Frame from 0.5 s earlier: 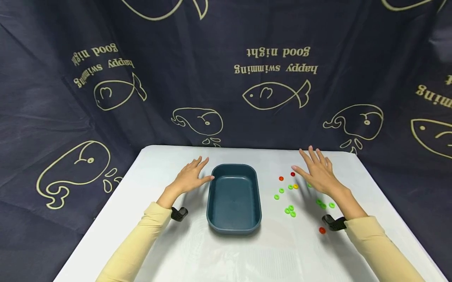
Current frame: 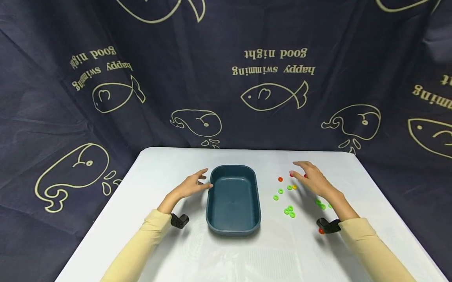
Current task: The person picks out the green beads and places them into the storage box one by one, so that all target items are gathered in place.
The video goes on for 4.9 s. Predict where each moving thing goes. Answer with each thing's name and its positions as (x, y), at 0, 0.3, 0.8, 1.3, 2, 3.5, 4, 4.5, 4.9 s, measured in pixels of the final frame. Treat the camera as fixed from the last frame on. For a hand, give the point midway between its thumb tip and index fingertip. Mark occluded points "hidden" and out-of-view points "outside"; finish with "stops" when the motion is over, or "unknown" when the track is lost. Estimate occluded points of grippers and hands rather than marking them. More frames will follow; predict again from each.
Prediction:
green ring bead: (280, 191) (280, 191) (280, 191) (281, 191) (276, 177) (226, 174) (223, 180) (221, 188) (222, 188)
left hand: (210, 177) (211, 183) (212, 187) stops
right hand: (294, 168) (290, 176) (284, 190) (282, 193) (277, 180) (226, 175) (222, 182) (221, 189) (221, 188)

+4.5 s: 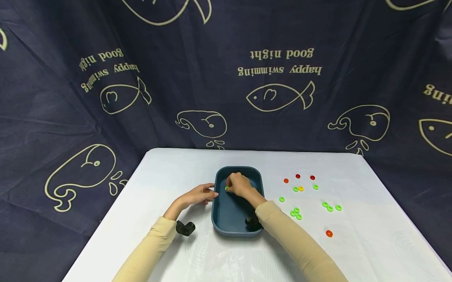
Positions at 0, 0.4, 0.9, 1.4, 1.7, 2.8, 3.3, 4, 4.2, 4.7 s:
green ring bead: (295, 189) (295, 189) (295, 189) (295, 189) (295, 189) (295, 189) (296, 189) (282, 170) (273, 167) (252, 166)
right hand: (226, 190) (227, 189) (230, 175) (245, 164) (259, 164) (293, 185) (296, 189) (281, 171) (273, 167) (251, 166)

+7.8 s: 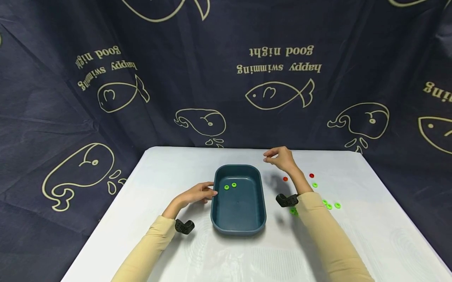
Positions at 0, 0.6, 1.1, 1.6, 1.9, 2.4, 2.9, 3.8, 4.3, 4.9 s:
green ring bead: (315, 185) (315, 185) (315, 185) (315, 185) (314, 186) (310, 174) (296, 166) (261, 161) (246, 164) (240, 171)
right hand: (266, 158) (291, 163) (308, 174) (314, 185) (316, 187) (311, 176) (297, 165) (261, 160) (246, 164) (240, 172)

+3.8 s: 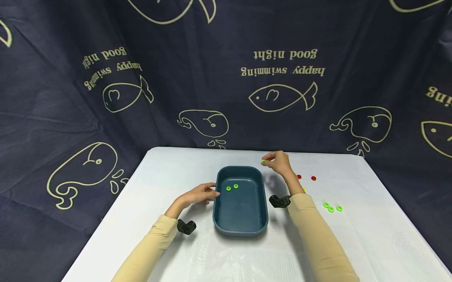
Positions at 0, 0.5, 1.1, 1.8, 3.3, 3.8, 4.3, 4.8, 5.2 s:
green ring bead: (263, 162) (249, 165) (243, 172) (243, 184) stops
right hand: (264, 161) (248, 165) (242, 173) (242, 183) (255, 166) (273, 169) (277, 177) (282, 190) (283, 198)

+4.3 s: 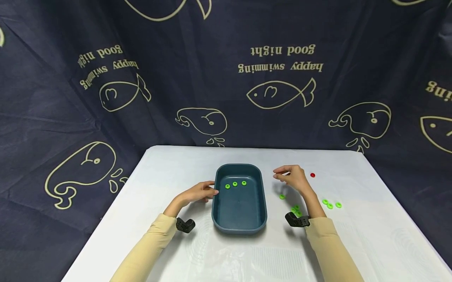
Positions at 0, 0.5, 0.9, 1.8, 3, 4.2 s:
green ring bead: (282, 197) (282, 197) (281, 197) (279, 184) (237, 166) (229, 179)
right hand: (276, 175) (280, 187) (282, 195) (281, 186) (237, 168) (228, 179)

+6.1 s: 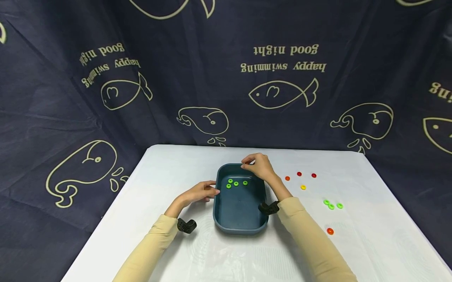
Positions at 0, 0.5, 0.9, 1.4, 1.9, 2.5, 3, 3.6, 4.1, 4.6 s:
green ring bead: (298, 208) (298, 208) (298, 208) (298, 208) (298, 208) (298, 208) (298, 207) (298, 204) (291, 186) (274, 173)
right hand: (242, 165) (250, 165) (263, 166) (275, 174) (289, 186) (299, 202) (300, 207) (299, 206) (292, 188) (274, 175)

